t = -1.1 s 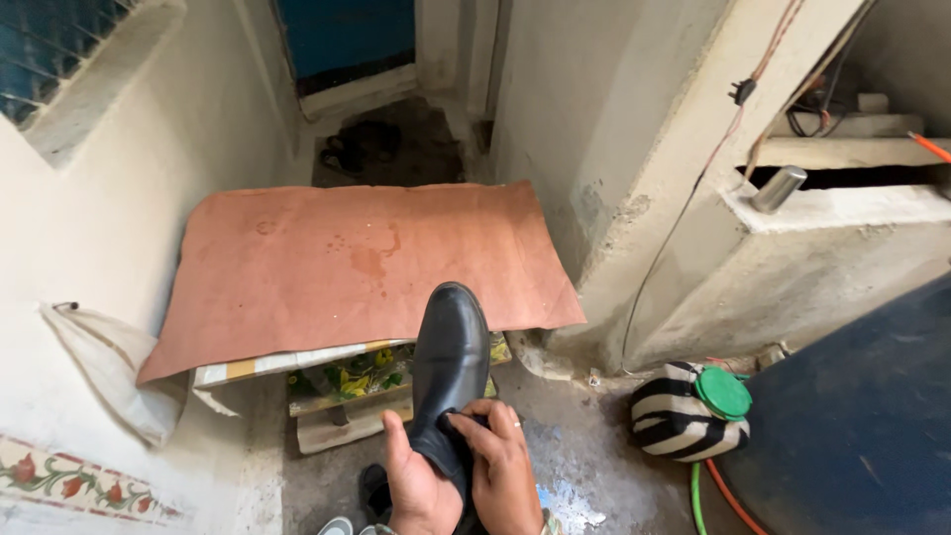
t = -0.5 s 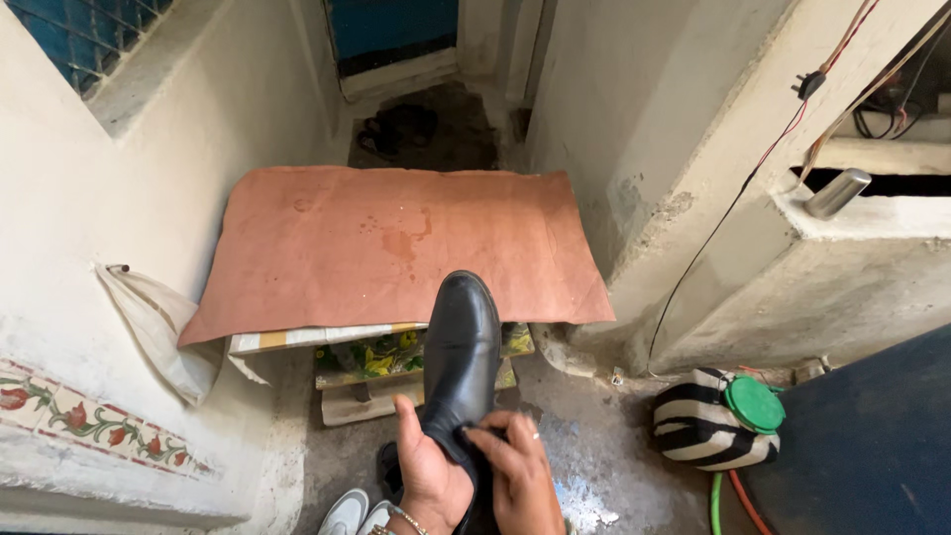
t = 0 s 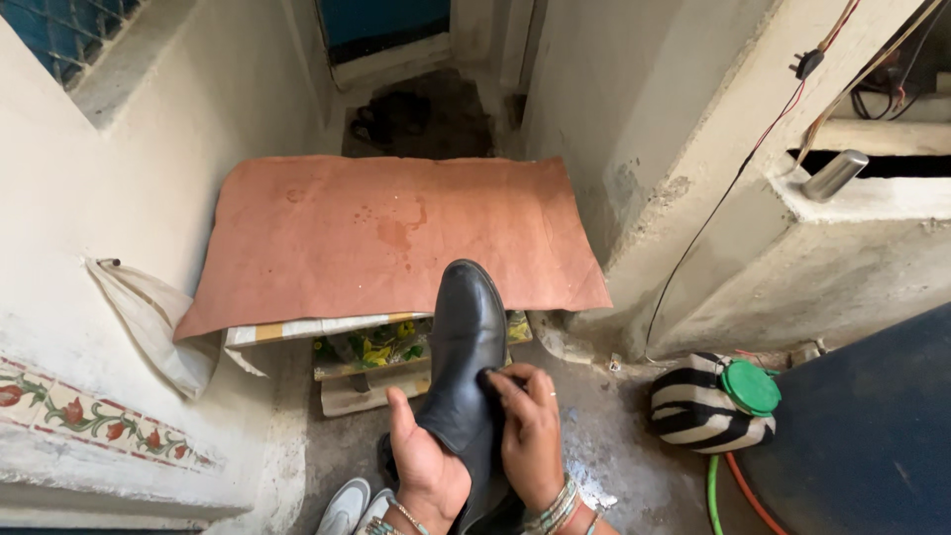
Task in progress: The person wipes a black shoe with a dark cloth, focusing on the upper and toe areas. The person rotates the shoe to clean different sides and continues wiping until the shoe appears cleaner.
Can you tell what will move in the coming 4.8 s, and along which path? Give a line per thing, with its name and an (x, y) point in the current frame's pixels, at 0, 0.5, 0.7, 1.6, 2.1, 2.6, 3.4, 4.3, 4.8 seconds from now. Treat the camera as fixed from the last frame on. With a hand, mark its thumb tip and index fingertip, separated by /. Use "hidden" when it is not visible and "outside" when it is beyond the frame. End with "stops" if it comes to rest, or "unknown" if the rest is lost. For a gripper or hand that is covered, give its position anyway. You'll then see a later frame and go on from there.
black leather ankle boot: (467, 372) (480, 378) (478, 385) (485, 390) (461, 407) (452, 418) (449, 424) (454, 434) (454, 449)
dark wiping cloth: (489, 380) (507, 367) (498, 384) (521, 369) (508, 496) (513, 498) (475, 475) (499, 490) (486, 492)
left hand: (391, 391)/(470, 372) (393, 395)/(470, 382) (393, 399)/(474, 389) (472, 439)/(489, 425) (497, 472)/(504, 471) (495, 489)/(496, 487) (508, 477)/(504, 471) (480, 503)/(484, 504) (474, 530)/outside
right hand: (512, 417)/(489, 382) (523, 398)/(507, 369) (523, 402)/(506, 374) (530, 390)/(509, 356) (512, 404)/(485, 370) (510, 401)/(479, 370) (481, 454)/(452, 434) (500, 417)/(473, 385) (516, 421)/(503, 378)

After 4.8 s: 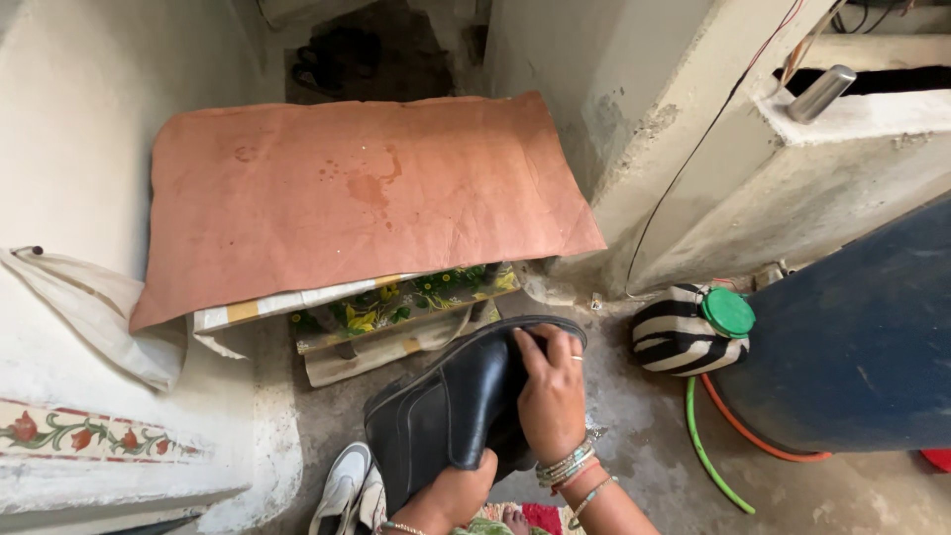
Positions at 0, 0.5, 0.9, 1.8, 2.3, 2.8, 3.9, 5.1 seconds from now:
black leather ankle boot: (458, 401) (468, 404) (481, 405) (493, 411) (485, 389) (470, 382) (457, 365) (455, 346)
dark wiping cloth: (513, 443) (532, 389) (553, 401) (541, 383) (520, 353) (514, 373) (508, 376) (471, 373)
left hand: (486, 473)/(487, 478) (500, 472)/(498, 473) (512, 467)/(511, 461) (504, 459)/(513, 450) (460, 430)/(476, 411) (448, 419)/(467, 399) (440, 396)/(453, 386) (444, 367)/(455, 361)
right hand: (535, 372)/(517, 332) (555, 368)/(537, 332) (577, 365)/(559, 331) (548, 361)/(534, 337) (515, 389)/(498, 364) (497, 408)/(492, 395) (479, 399)/(473, 387) (464, 371)/(460, 364)

